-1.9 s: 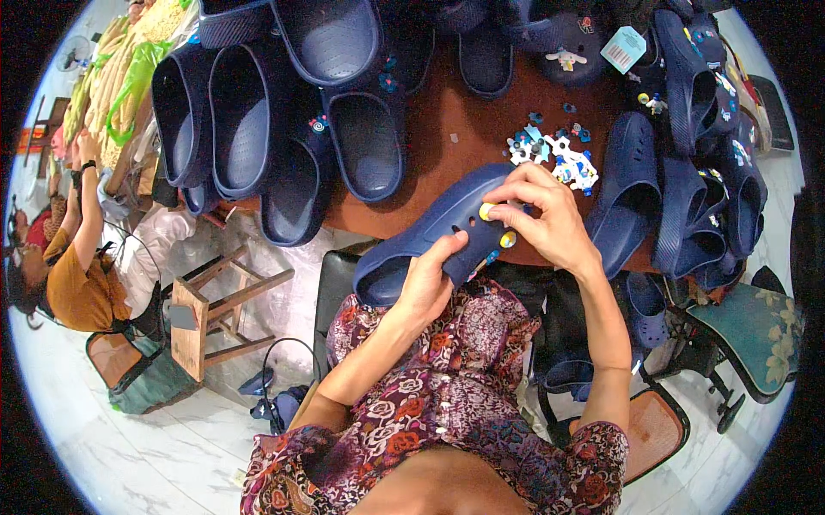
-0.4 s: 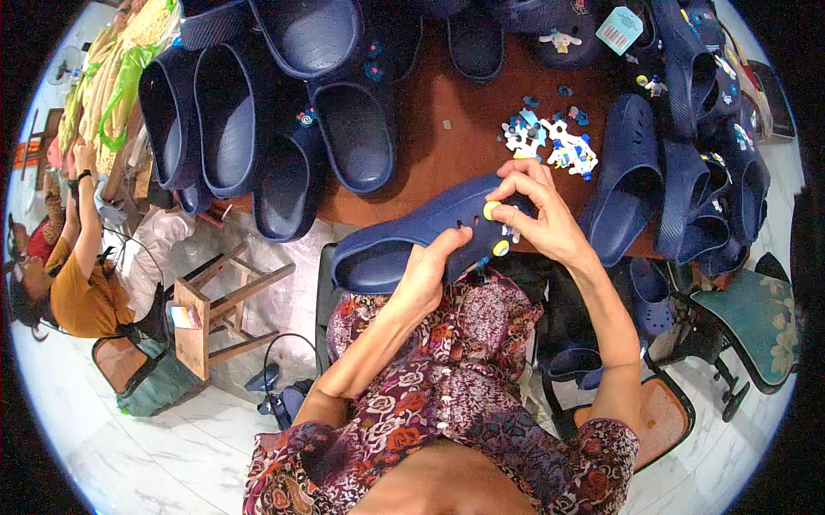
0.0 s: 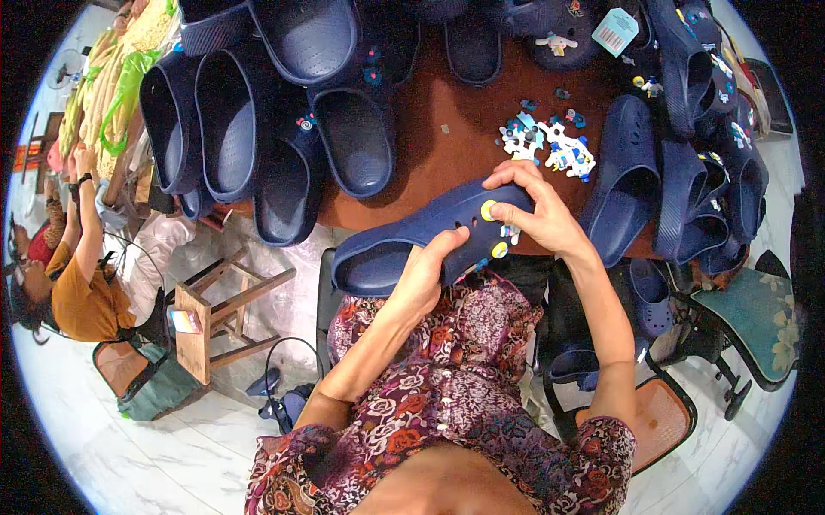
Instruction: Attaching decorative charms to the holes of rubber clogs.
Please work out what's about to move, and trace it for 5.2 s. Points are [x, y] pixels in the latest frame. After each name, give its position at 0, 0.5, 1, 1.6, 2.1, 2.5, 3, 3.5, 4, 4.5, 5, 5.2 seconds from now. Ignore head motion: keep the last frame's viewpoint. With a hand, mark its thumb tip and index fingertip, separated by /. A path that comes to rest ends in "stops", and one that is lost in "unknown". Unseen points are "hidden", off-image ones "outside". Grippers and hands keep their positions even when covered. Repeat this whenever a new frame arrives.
navy rubber clog with charms: [436, 234] [444, 235] [450, 236] [447, 230] [449, 223] stops
yellow ring charm: [490, 210] [492, 217] [484, 213] [467, 200] [470, 195] [476, 198] [485, 197] [495, 211] [496, 214] [485, 214] [490, 212] [492, 212]
left hand: [461, 230]/[468, 223] [461, 235]/[470, 232] [448, 225]/[461, 224] [435, 222]/[449, 217] [438, 218]/[453, 211] [444, 221]/[455, 213] [454, 225]/[463, 216] [475, 238]/[469, 218] [480, 235]/[475, 218] [469, 229]/[463, 216] stops
right hand: [490, 214]/[490, 187] [496, 220]/[497, 189] [508, 192]/[512, 166] [573, 134]/[572, 118] [571, 130]/[573, 118] [573, 133]/[576, 127] [486, 223]/[483, 209] [486, 231]/[488, 218] [491, 236]/[486, 220] [498, 238]/[495, 220] [491, 239]/[491, 223] [485, 240]/[484, 222]

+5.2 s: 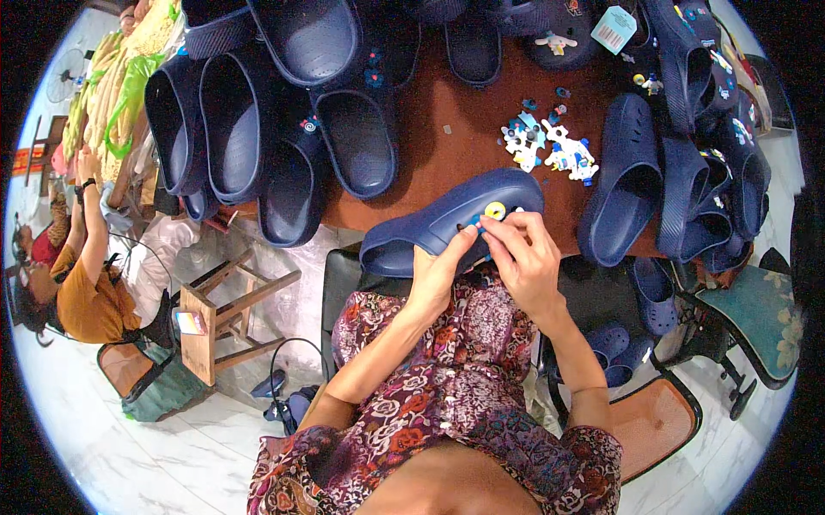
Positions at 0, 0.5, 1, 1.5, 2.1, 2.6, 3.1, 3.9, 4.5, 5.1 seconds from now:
yellow ring charm: [495, 211] [490, 212] [482, 205] [494, 210] [498, 205] hidden hidden [506, 217] [502, 219] [480, 199]
small pink and blue charm: hidden hidden hidden hidden [537, 136] [474, 221] [469, 225] [464, 225] [462, 226] hidden
left hand: [471, 229]/[469, 217] [469, 232]/[468, 219] [454, 229]/[453, 223] [463, 245]/[468, 223] [468, 243]/[475, 224] [474, 240]/[479, 225] [477, 230]/[479, 223] [472, 229]/[471, 217] [473, 225]/[469, 219] [452, 212]/[456, 210]
right hand: [488, 239]/[487, 220] [486, 240]/[488, 228] [579, 120]/[571, 110] [568, 100]/[569, 88] [553, 138]/[538, 130] [490, 217]/[487, 211] [482, 227]/[477, 216] [541, 184]/[534, 170] [535, 197]/[531, 186] [547, 190]/[542, 178]

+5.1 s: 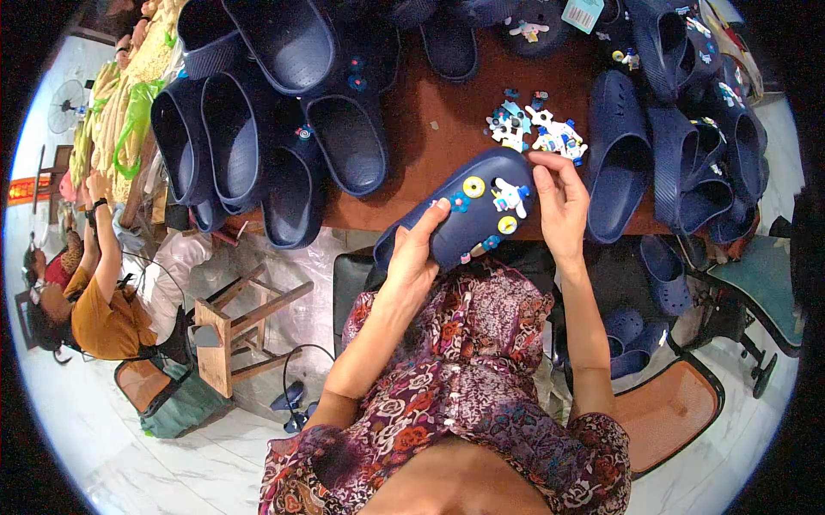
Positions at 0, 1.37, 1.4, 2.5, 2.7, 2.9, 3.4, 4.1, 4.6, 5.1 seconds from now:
navy rubber clog with charms: [459, 212] [468, 199] [467, 197] [666, 80] [654, 25] outside outside [646, 35] stops
navy rubber clog: [670, 167] [670, 167] [670, 167] [670, 167] hidden hidden hidden hidden [660, 155] [668, 163]
yellow ring charm: [473, 187] [449, 156] [447, 155] hidden hidden hidden hidden hidden hidden hidden
blue flower charm: [460, 202] [443, 178] [441, 177] hidden hidden hidden hidden hidden hidden hidden
left hand: [445, 201]/[451, 200] [424, 183]/[451, 176] [423, 182]/[451, 176] [448, 187]/[454, 175] [445, 184]/[446, 172] [460, 199]/[464, 184] [462, 201]/[464, 187] [454, 200]/[458, 187] stops
right hand: [538, 170]/[532, 159] [476, 258]/[489, 227] [471, 265]/[485, 231] [629, 160]/[636, 141] [650, 87]/[647, 88] [672, 39]/[664, 51] [645, 11]/[662, 20] [645, 65]/[651, 57] [674, 145]/[686, 146] [676, 140]/[682, 143]

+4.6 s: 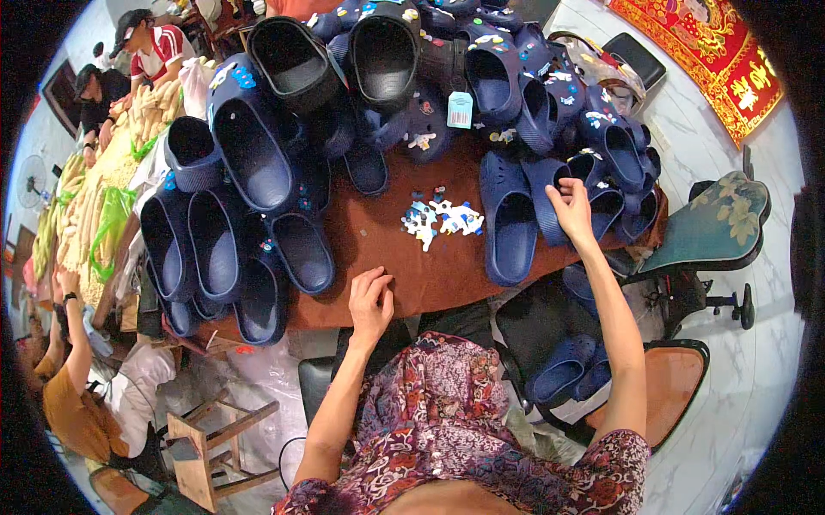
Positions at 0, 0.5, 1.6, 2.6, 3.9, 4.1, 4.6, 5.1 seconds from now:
navy rubber clog: [547, 200] [556, 203] [391, 267] [373, 261] [374, 280] [374, 283] [373, 291] [373, 295]
left hand: [386, 288]/[389, 277] [386, 289]/[389, 276] [359, 304]/[353, 287] [387, 313]/[380, 294] [371, 267]/[389, 250] [373, 271]/[393, 255] [368, 283]/[392, 270] [370, 285]/[393, 272]
right hand: [551, 186]/[563, 181] [553, 181]/[559, 181] [390, 315]/[393, 302] [409, 298]/[413, 272] [400, 245]/[399, 236] [402, 248]/[401, 238] [410, 252]/[413, 244] [408, 254]/[405, 233]

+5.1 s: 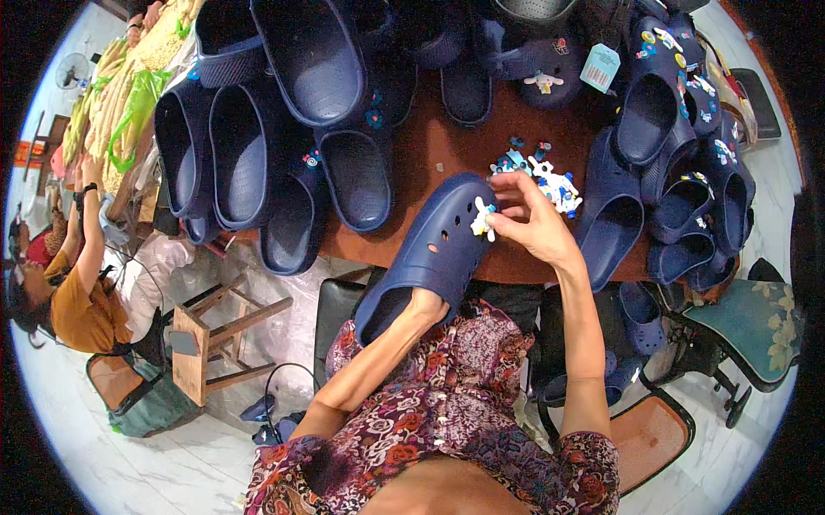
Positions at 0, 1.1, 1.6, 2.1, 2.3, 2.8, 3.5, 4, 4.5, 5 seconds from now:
white cartoon dog charm: [483, 219] [476, 215] [476, 206] [475, 216] [475, 219] [470, 206] [472, 206] [475, 214] [485, 228] [485, 235]
small white and blue charm: hidden hidden hidden hidden hidden hidden [488, 199] [464, 196] [471, 208] [476, 209]
left hand: [429, 234]/[459, 223] [426, 234]/[455, 224] [418, 265]/[437, 237] [426, 250]/[442, 227] [423, 252]/[439, 230] [427, 248]/[441, 222] [432, 246]/[446, 218] [438, 250]/[455, 220] [437, 244]/[462, 223] [449, 256]/[463, 228]
right hand: [488, 219]/[491, 189] [482, 229]/[488, 194] [481, 224]/[487, 193] [511, 211]/[506, 194] [527, 193]/[523, 180] [500, 179]/[507, 167] [498, 195]/[498, 192] [469, 197]/[474, 188] [478, 209]/[479, 199] [478, 216]/[482, 206]

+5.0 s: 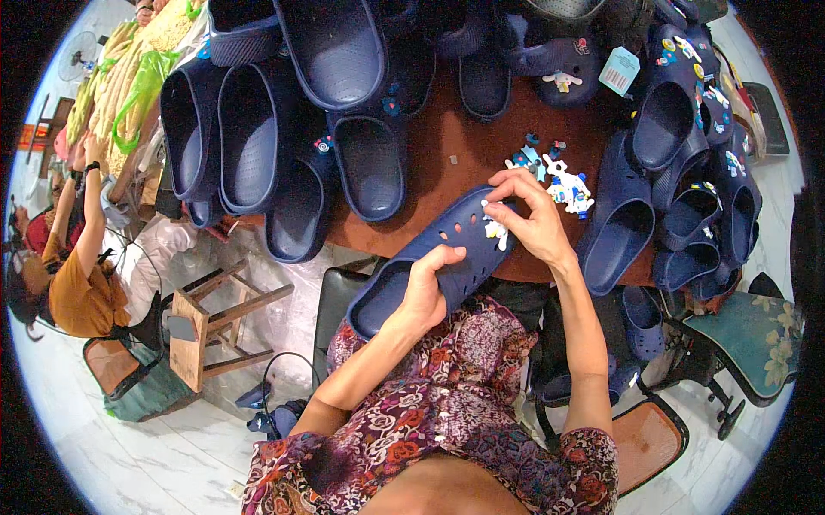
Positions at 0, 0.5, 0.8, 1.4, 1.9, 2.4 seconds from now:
white cartoon dog charm: [496, 230] [495, 237] [496, 243] [497, 248] [496, 231] [495, 230]
small white and blue charm: [487, 203] [496, 216] [502, 225] [499, 227] [487, 213] [489, 210]
left hand: [459, 250]/[474, 223] [467, 278]/[467, 248] [460, 289]/[468, 248] [463, 290]/[473, 252] [447, 258]/[465, 231] [457, 260]/[467, 236]
right hand: [489, 211]/[493, 201] [491, 220]/[488, 186] [495, 231]/[496, 192] [495, 231]/[497, 198] [507, 221]/[509, 200] [498, 212]/[506, 203]

